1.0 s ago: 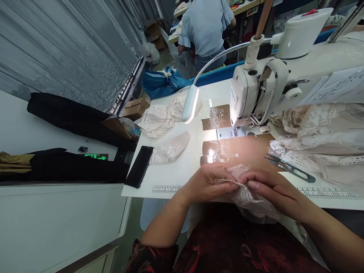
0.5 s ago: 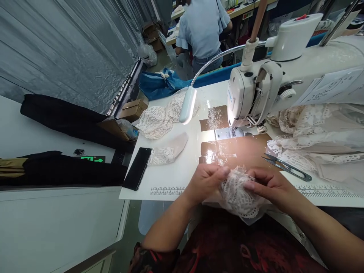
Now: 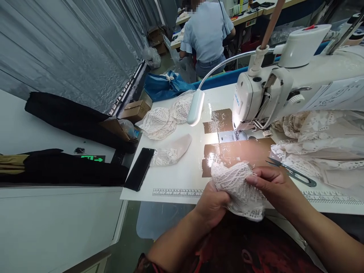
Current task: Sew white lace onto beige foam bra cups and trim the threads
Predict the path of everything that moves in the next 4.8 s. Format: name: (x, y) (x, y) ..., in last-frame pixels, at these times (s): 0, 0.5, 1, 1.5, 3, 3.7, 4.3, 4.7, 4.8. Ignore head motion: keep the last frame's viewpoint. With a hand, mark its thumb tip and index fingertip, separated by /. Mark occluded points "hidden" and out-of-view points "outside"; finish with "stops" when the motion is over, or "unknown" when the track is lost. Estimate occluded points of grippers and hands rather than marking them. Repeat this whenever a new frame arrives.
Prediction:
beige foam bra cup with white lace: (240, 190) (230, 203) (229, 200) (233, 200) (234, 170) (233, 169) (231, 190) (232, 187) (232, 187)
left hand: (244, 196)/(240, 171) (227, 225)/(222, 163) (228, 203)/(226, 187) (230, 186)/(226, 190) (225, 183)/(228, 168) (207, 178)/(205, 164) (236, 180)/(231, 183) (236, 175)/(228, 176) (235, 175)/(229, 176)
right hand: (248, 175)/(254, 186) (233, 205)/(235, 211) (228, 191)/(239, 197) (234, 189)/(229, 179) (256, 158)/(259, 156) (248, 160)/(250, 165) (236, 182)/(237, 183) (234, 178)/(238, 181) (234, 178)/(235, 179)

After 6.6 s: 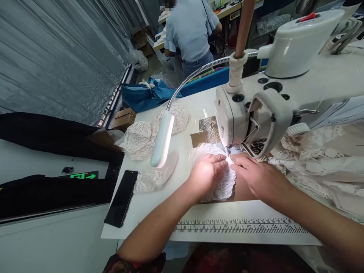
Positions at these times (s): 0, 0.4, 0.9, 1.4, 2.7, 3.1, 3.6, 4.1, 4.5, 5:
beige foam bra cup with white lace: (217, 174) (215, 164) (212, 158) (212, 158) (167, 171) stops
beige foam bra cup with white lace: (156, 175) (156, 175) (156, 175) (156, 175) (279, 192) (236, 203) (240, 240) (226, 226) (235, 226) (231, 232)
left hand: (228, 168)/(233, 165) (228, 160)/(232, 161) (223, 157)/(228, 154) (219, 163)/(217, 150) (196, 220)/(189, 180) (192, 223)/(197, 219) (213, 268)/(212, 216) (197, 218)/(211, 209) (222, 245)/(218, 225) outside/(217, 225)
right hand: (249, 171)/(234, 169) (249, 167)/(232, 160) (248, 165)/(230, 157) (240, 165)/(232, 157) (241, 251)/(235, 242) (259, 224)/(261, 224) (232, 260)/(231, 239) (241, 243)/(229, 241) (234, 238)/(247, 237) (228, 256)/(231, 259)

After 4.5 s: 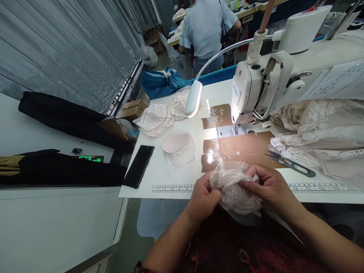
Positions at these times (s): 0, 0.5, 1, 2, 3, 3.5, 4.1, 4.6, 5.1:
beige foam bra cup with white lace: (236, 191) (233, 193) (234, 192) hidden (219, 142) (218, 141) (226, 160) (234, 167) (229, 165)
left hand: (227, 192)/(224, 181) (229, 203)/(225, 174) (234, 187)/(230, 182) (199, 128)/(199, 138) (236, 137)/(237, 136) (231, 136)/(233, 130) (228, 163)/(241, 163) (236, 152)/(237, 145) (236, 153)/(235, 136)
right hand: (238, 182)/(248, 186) (233, 192)/(235, 196) (234, 177)/(241, 186) (253, 141)/(247, 142) (252, 140)/(236, 136) (254, 145)/(235, 137) (248, 144)/(236, 142) (251, 145)/(246, 149) (251, 143)/(238, 141)

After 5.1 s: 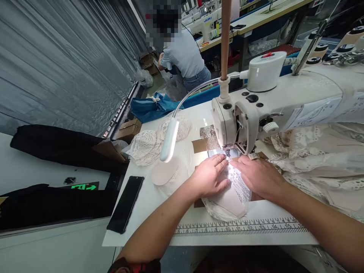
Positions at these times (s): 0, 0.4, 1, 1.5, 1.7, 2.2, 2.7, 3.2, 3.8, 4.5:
beige foam bra cup with white lace: (227, 190) (220, 181) (214, 177) (216, 177) (215, 176) (216, 176) (214, 176) (213, 177) (211, 161) (207, 155)
left hand: (230, 182)/(228, 160) (218, 176)/(226, 159) (222, 172)/(221, 177) (222, 181)/(227, 180) (225, 184)/(234, 182) (226, 185)/(235, 182) (227, 184)/(234, 176) (222, 180)/(231, 169) (219, 166)/(227, 159) (216, 161)/(226, 156)
right hand: (245, 169)/(232, 166) (243, 169)/(231, 165) (244, 166)/(235, 166) (256, 188)/(237, 187) (263, 191)/(237, 184) (258, 189)/(236, 185) (257, 187)/(236, 181) (257, 186)/(237, 182) (245, 172)/(233, 170) (243, 167)/(228, 159)

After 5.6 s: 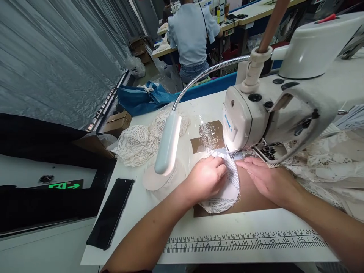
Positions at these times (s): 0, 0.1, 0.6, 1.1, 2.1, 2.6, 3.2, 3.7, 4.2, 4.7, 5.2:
beige foam bra cup with white lace: (219, 183) (219, 183) (218, 179) (217, 176) (214, 164) (212, 162) stops
left hand: (227, 176)/(224, 175) (226, 176)/(230, 169) (225, 176)/(232, 166) (227, 178)/(231, 174) (228, 170)/(232, 163) (231, 180)/(233, 168) (230, 180)/(233, 168) (230, 177)/(232, 165) (232, 173)/(230, 160) (234, 176)/(234, 172) (234, 174)/(234, 169)

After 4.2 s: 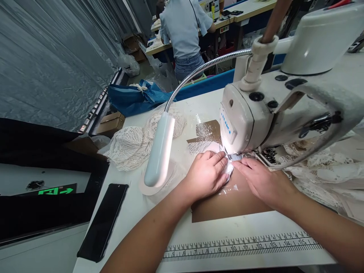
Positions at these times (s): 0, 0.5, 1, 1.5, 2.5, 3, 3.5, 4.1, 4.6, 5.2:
beige foam bra cup with white lace: (158, 182) (158, 182) (158, 182) (158, 182) (158, 182) (150, 186) (158, 260) (237, 206) (234, 201) (226, 195)
beige foam bra cup with white lace: (210, 165) (210, 164) (209, 163) (209, 163) (201, 154) (196, 150) stops
left hand: (230, 175)/(228, 161) (233, 178)/(232, 174) (233, 176)/(233, 170) (231, 179)/(232, 172) (211, 156)/(212, 148) (153, 170)/(144, 172) (140, 261)/(147, 227) (229, 175)/(228, 176) (236, 188)/(233, 173) (230, 186)/(228, 162)

